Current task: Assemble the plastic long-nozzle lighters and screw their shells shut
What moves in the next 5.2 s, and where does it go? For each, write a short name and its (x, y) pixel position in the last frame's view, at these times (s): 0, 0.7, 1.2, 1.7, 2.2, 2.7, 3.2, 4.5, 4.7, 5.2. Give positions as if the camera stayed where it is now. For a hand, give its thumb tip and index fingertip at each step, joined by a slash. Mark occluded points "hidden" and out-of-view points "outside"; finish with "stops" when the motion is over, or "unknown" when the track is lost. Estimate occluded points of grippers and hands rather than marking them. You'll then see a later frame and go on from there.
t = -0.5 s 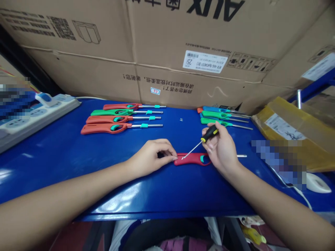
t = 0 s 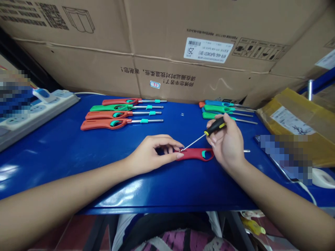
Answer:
black and yellow screwdriver: (208, 132) (208, 133) (210, 134) (216, 136) (208, 138) (205, 138) (203, 139) (203, 138) (203, 138) (206, 141)
left hand: (182, 156)/(184, 149) (182, 154)/(183, 154) (180, 154)/(181, 155) (180, 157)/(183, 153) (179, 162)/(184, 149) stops
right hand: (223, 111)/(218, 117) (228, 111)/(222, 117) (233, 111)/(224, 118) (235, 120)/(229, 120) (222, 124)/(218, 124) (216, 129)/(215, 125) (206, 136)/(212, 113) unknown

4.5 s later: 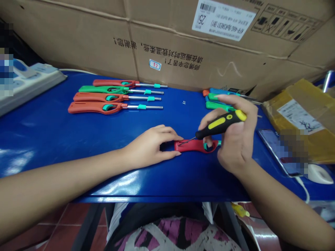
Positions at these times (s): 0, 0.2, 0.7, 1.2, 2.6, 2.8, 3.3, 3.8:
black and yellow screwdriver: (210, 127) (210, 127) (213, 131) (208, 133) (193, 124) (196, 126) (190, 128) (200, 127)

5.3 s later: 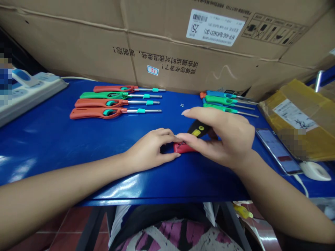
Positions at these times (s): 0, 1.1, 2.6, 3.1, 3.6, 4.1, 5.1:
red long-nozzle lighter: (189, 148) (188, 148) (194, 147) (189, 148) (193, 147) (194, 147) (203, 143)
right hand: (182, 135)/(180, 113) (187, 134)/(179, 121) (194, 128)/(177, 110) (188, 138)/(180, 121) (190, 131)/(186, 116) (191, 129)/(184, 114) (179, 147)/(176, 124)

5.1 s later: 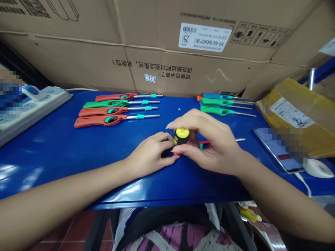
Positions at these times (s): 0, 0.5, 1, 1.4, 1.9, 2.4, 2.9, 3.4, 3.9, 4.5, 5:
black and yellow screwdriver: (181, 138) (205, 139) (194, 139) (222, 107) (217, 111) (206, 120) (197, 124) (211, 128) stops
red long-nozzle lighter: (199, 145) (185, 140) (184, 133) (214, 100) (213, 108) (220, 108) stops
orange long-nozzle lighter body: (100, 121) (100, 121) (100, 121) (100, 121) (94, 121) (128, 124) (140, 133) (162, 145) (180, 148) stops
left hand: (177, 156)/(178, 151) (171, 146)/(174, 136) (169, 141)/(171, 128) (141, 120)/(144, 113) (136, 119)/(141, 118) (158, 136)/(171, 122) (160, 141)/(172, 134) (159, 152)/(167, 140) (166, 154)/(174, 143) (166, 156)/(172, 148) (171, 150)/(169, 144)
right hand: (173, 150)/(169, 130) (194, 143)/(187, 138) (192, 139)/(186, 129) (218, 111)/(219, 102) (215, 113)/(214, 109) (202, 123)/(198, 115) (196, 129)/(189, 123) (193, 143)/(195, 146) (187, 155)/(187, 148) (189, 155)/(186, 147) (188, 152)/(190, 147)

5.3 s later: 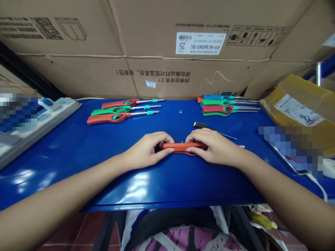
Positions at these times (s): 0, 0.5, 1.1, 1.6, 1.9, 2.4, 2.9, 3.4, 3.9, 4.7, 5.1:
clear lighter gas tank: hidden hidden (176, 144) (177, 145) (173, 143) (171, 146) (174, 144) (174, 147) (174, 149) (174, 152) (173, 152)
metal lighter nozzle with wires: hidden hidden hidden (204, 142) (195, 140) (204, 145) (201, 145) (201, 147) (202, 148) (203, 149) (206, 148)
left hand: (173, 150)/(174, 148) (173, 152)/(178, 149) (173, 164)/(181, 164) (175, 172)/(180, 159) (175, 155)/(177, 144) (174, 148)/(175, 143) (173, 146)/(176, 142) (175, 150)/(177, 147) (175, 153)/(176, 150) (175, 155)/(177, 153) (172, 155)/(174, 153)
right hand: (188, 150)/(189, 148) (189, 151)/(184, 150) (193, 147)/(186, 150) (197, 142)/(196, 142) (196, 140)/(197, 141) (195, 146)/(199, 148) (187, 144)/(190, 146) (189, 147)/(194, 149) (191, 149)/(195, 153) (192, 151)/(194, 156) (193, 149)/(196, 153)

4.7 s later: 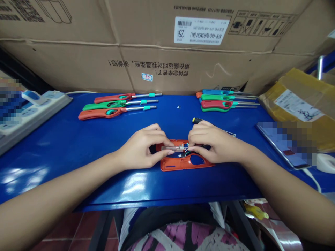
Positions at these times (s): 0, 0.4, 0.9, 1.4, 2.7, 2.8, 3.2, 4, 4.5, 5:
orange long-nozzle lighter body: (178, 143) (178, 142) (179, 139) (179, 133) (178, 130) (177, 127) (175, 126) stops
orange lighter shell half: (186, 162) (186, 162) (186, 162) (186, 162) (184, 152) (184, 152) (183, 151) (179, 146) stops
clear lighter gas tank: (172, 149) (171, 149) (172, 150) (169, 137) stops
metal lighter nozzle with wires: (203, 146) (206, 145) (205, 146) (209, 139) (209, 139) (209, 139) (212, 137) (206, 135) (184, 148) (191, 142)
green lighter trigger: hidden hidden (197, 140) (193, 138) (199, 133) (197, 133) stops
left hand: (173, 152)/(175, 149) (170, 151)/(172, 149) (171, 153)/(175, 143) (172, 154)/(176, 136) (170, 154)/(175, 133) (170, 154)/(174, 131) (174, 164)/(176, 152) (170, 155)/(169, 150) (180, 157)/(181, 151) (172, 151)/(176, 150)
right hand: (190, 148)/(192, 152) (192, 145)/(194, 149) (195, 143)/(191, 142) (196, 143)/(189, 139) (203, 135)/(202, 133) (202, 135)/(201, 132) (212, 140)/(210, 138) (199, 141)/(203, 140) (187, 153)/(185, 154) (190, 149)/(189, 148)

